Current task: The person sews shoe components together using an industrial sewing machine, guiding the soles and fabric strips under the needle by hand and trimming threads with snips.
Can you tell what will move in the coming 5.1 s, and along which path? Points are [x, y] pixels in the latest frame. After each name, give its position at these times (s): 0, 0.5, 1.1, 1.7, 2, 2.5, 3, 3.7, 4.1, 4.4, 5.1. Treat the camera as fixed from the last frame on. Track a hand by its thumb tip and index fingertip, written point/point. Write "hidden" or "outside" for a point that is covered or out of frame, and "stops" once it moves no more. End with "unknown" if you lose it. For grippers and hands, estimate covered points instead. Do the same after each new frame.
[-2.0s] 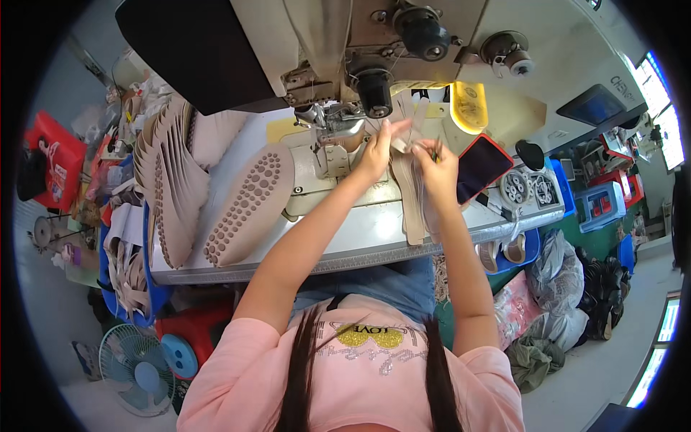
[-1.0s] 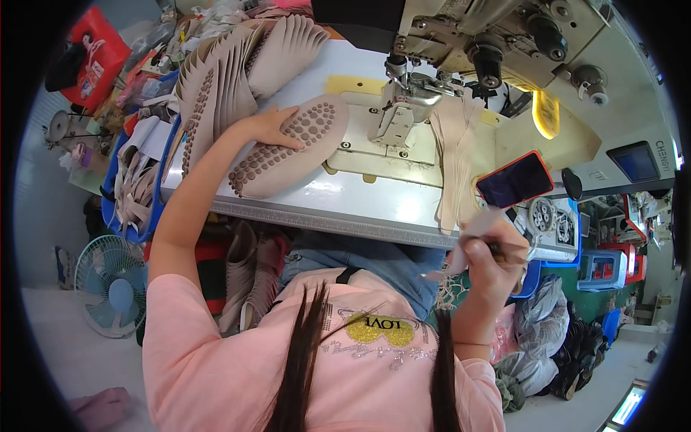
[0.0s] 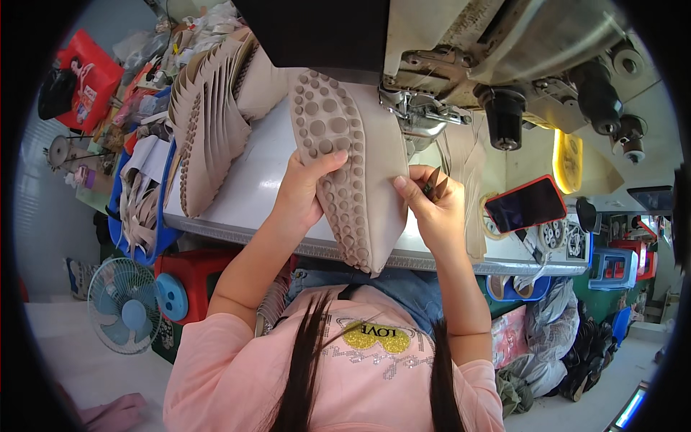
beige studded shoe sole piece: [348, 167] [355, 154] [355, 148] [383, 168] [379, 170] [381, 153] [376, 141] [377, 143] [375, 145] [376, 148] [378, 155]
beige fabric strip: [385, 245] [381, 261] [379, 250] [395, 254] [403, 257] [409, 240] [410, 204] [410, 194] [408, 199] [401, 199] hidden
thread snips: [434, 185] [437, 156] [434, 159] [426, 225] [423, 243] [424, 212] [425, 176] [424, 171] [421, 175] [417, 175] [415, 196]
left hand: [340, 156]/[345, 135] [348, 128]/[349, 113] [347, 117]/[352, 103] [363, 239]/[376, 241] [360, 240]/[372, 239] [361, 207]/[377, 203] [367, 179]/[384, 159] [384, 162]/[381, 129] [386, 130]/[373, 109] [388, 116]/[368, 96] [379, 121]/[362, 82]
right hand: [397, 179]/[395, 180] [402, 150]/[398, 154] [399, 150]/[395, 146] [404, 223]/[402, 211] [398, 233]/[397, 224] [398, 204]/[396, 193] [400, 172]/[398, 160] [401, 170]/[397, 155] [398, 172]/[392, 160] [393, 171]/[389, 161] [392, 193]/[387, 181]

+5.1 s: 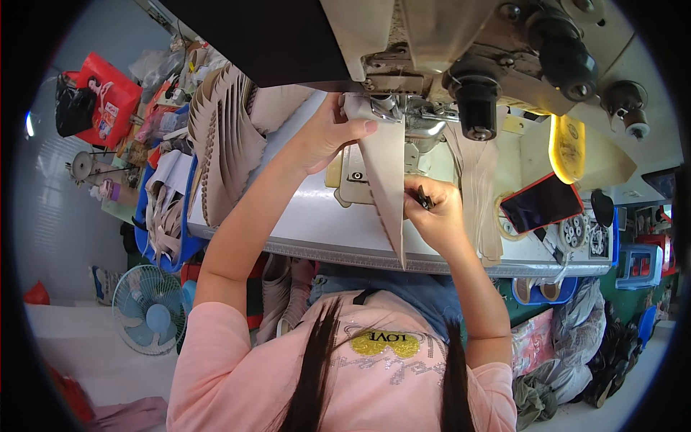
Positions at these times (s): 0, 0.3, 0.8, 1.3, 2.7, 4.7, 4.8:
beige studded shoe sole piece: [382, 160] [382, 160] [376, 178] [375, 159] hidden hidden hidden
beige fabric strip: hidden hidden hidden hidden hidden [506, 233] [477, 250]
thread snips: [422, 199] [429, 210] [433, 203] [432, 160] hidden [542, 244] [534, 248]
left hand: [377, 126]/[364, 90] [374, 137]/[356, 87] [369, 103]/[364, 86] [354, 65]/[353, 56] [347, 61]/[352, 57] [452, 229]/[472, 213] [472, 214]/[488, 194]
right hand: [400, 197]/[393, 185] [406, 201]/[403, 194] [405, 198]/[398, 197] [409, 156]/[399, 153] [453, 107]/[454, 100] [529, 217]/[526, 212] [522, 259]/[521, 262]

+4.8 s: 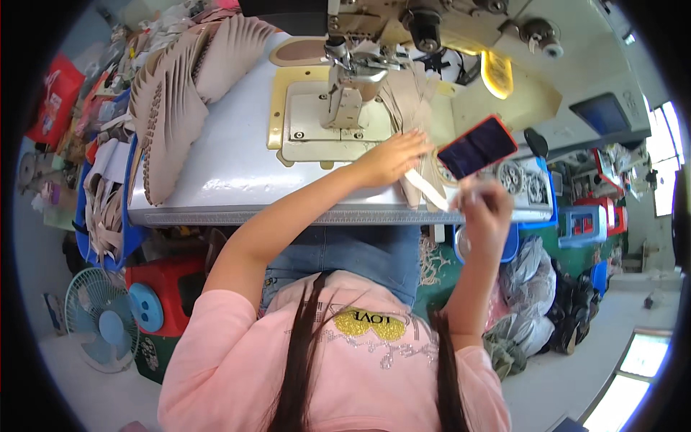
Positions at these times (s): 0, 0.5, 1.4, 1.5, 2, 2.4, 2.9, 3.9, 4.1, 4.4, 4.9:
beige studded shoe sole piece: [171, 140] [171, 140] [171, 135] [172, 133] [185, 110] [150, 167] [291, 140] [312, 120] [312, 118] [311, 117] [342, 129]
beige fabric strip: [430, 190] [423, 220] [381, 223] [379, 218] [331, 193] [357, 196] [353, 202] [342, 213] [341, 214] [333, 212] [374, 212]
thread snips: [484, 185] [453, 200] [405, 199] [405, 194] [361, 188] [391, 195] [387, 147] [398, 120] [397, 121] [390, 124] [383, 161]
left hand: [417, 167]/[431, 150] [374, 191]/[382, 173] [154, 142]/[146, 128] [157, 143]/[149, 128] [181, 126]/[161, 111] [152, 179]/[114, 160] [286, 149]/[290, 124] [302, 102]/[310, 90] [302, 100]/[310, 89] [301, 95]/[311, 84] [325, 181]/[341, 176]
right hand: [475, 194]/[473, 198] [434, 210]/[432, 204] [379, 210]/[377, 208] [377, 205]/[375, 205] [332, 194]/[331, 191] [359, 198]/[356, 196] [358, 143]/[349, 151] [364, 115]/[359, 119] [361, 115]/[357, 120] [355, 119]/[352, 121] [361, 165]/[355, 157]

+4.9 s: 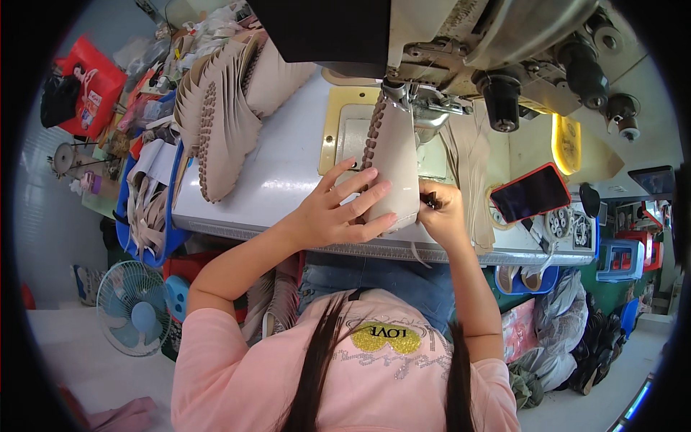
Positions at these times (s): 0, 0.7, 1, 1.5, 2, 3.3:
beige studded shoe sole piece: [391, 157] [387, 146] [381, 142] [382, 134] [381, 136] [385, 144]
beige fabric strip: [417, 252] [413, 223] [416, 203] [416, 184] [413, 185] [418, 225]
thread snips: [431, 200] [430, 189] [430, 174] [428, 164] [426, 163] [431, 185]
left hand: [371, 217]/[387, 218] [365, 185]/[383, 181] [360, 170]/[382, 159] [388, 170]/[393, 130] [392, 131]/[380, 108] [381, 127]/[364, 76]
right hand: [409, 202]/[403, 193] [406, 185]/[404, 176] [406, 169]/[402, 161] [407, 163]/[402, 150] [406, 162]/[401, 153] [407, 180]/[401, 170]

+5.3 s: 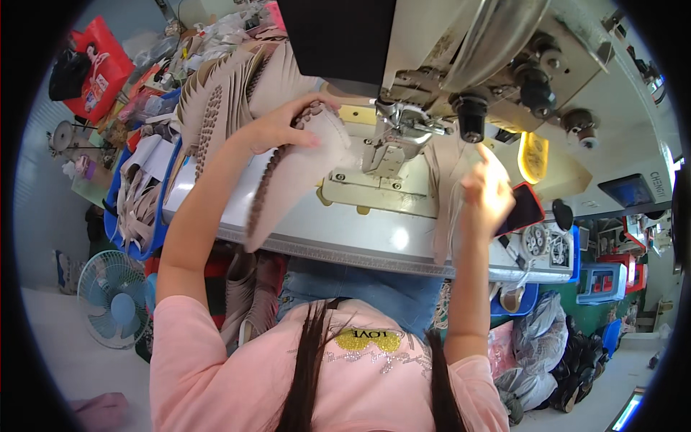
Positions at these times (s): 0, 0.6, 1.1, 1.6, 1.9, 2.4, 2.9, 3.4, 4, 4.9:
beige studded shoe sole piece: [300, 167] [298, 161] [342, 135] [327, 139] stops
thread snips: hidden [474, 164] hidden hidden hidden hidden hidden hidden hidden [458, 233]
metal bobbin housing cover: [417, 130] [440, 146] hidden hidden hidden hidden [444, 149] stops
metal bobbin case: hidden [413, 131] [413, 131] [414, 135] [415, 150] [416, 174] [416, 195] [405, 196] [389, 198] [415, 204]
bobbin with white thread: [587, 138] [587, 138] [587, 138] [587, 138] [587, 138] [587, 138] [587, 138] [588, 135] [616, 192] [421, 202]
left hand: [318, 145]/[339, 108] [322, 139]/[327, 102] [351, 148]/[343, 104] [396, 149]/[404, 139] [410, 138]/[414, 128] [408, 138]/[417, 126] [407, 204]/[417, 190] [383, 233]/[387, 226] [384, 191]/[389, 188] [410, 213]/[414, 192]
right hand: [492, 162]/[478, 162] [448, 164]/[464, 137] [439, 150]/[447, 145] [429, 151]/[436, 143] [427, 148]/[438, 140] [428, 149]/[436, 155] [511, 201]/[523, 192] [575, 139]/[595, 132] [625, 203]/[626, 176] [430, 213]/[436, 202]

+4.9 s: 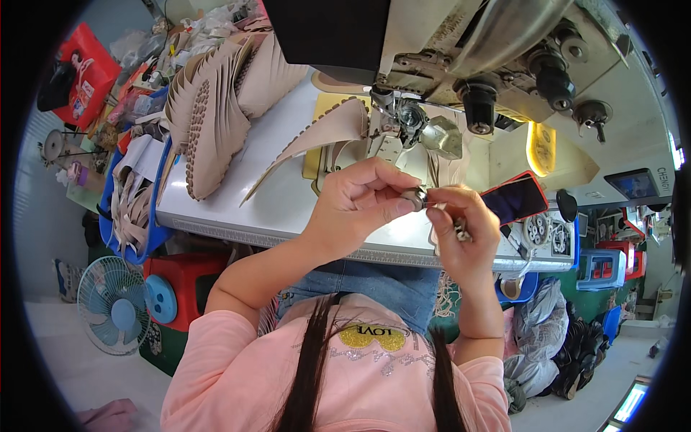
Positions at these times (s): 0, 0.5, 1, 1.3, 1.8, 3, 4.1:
beige studded shoe sole piece: [318, 133] [318, 133] [318, 133] [318, 133] [318, 133] [309, 161] [309, 166]
thread snips: [460, 229] [457, 219] [412, 218] [396, 219] [611, 195] [557, 168] hidden
metal bobbin case: [413, 199] [405, 231] [408, 108] [410, 102] [407, 115] stops
bobbin with white thread: [420, 198] [410, 231] hidden hidden hidden hidden hidden
empty metal bobbin: [388, 213] [388, 213] [388, 213] [387, 219] [607, 143] [602, 135] [602, 135]
left hand: [408, 209]/[412, 187] [401, 238]/[422, 206] [407, 135]/[416, 124] [410, 127]/[414, 117] [393, 149]/[402, 144] [337, 113]/[334, 101] [332, 113]/[338, 103]
right hand: [429, 209]/[436, 197] [429, 222]/[434, 201] [394, 223]/[410, 194] [393, 224]/[398, 212] [594, 143]/[611, 142] [560, 168]/[563, 151] [575, 151]/[576, 148]

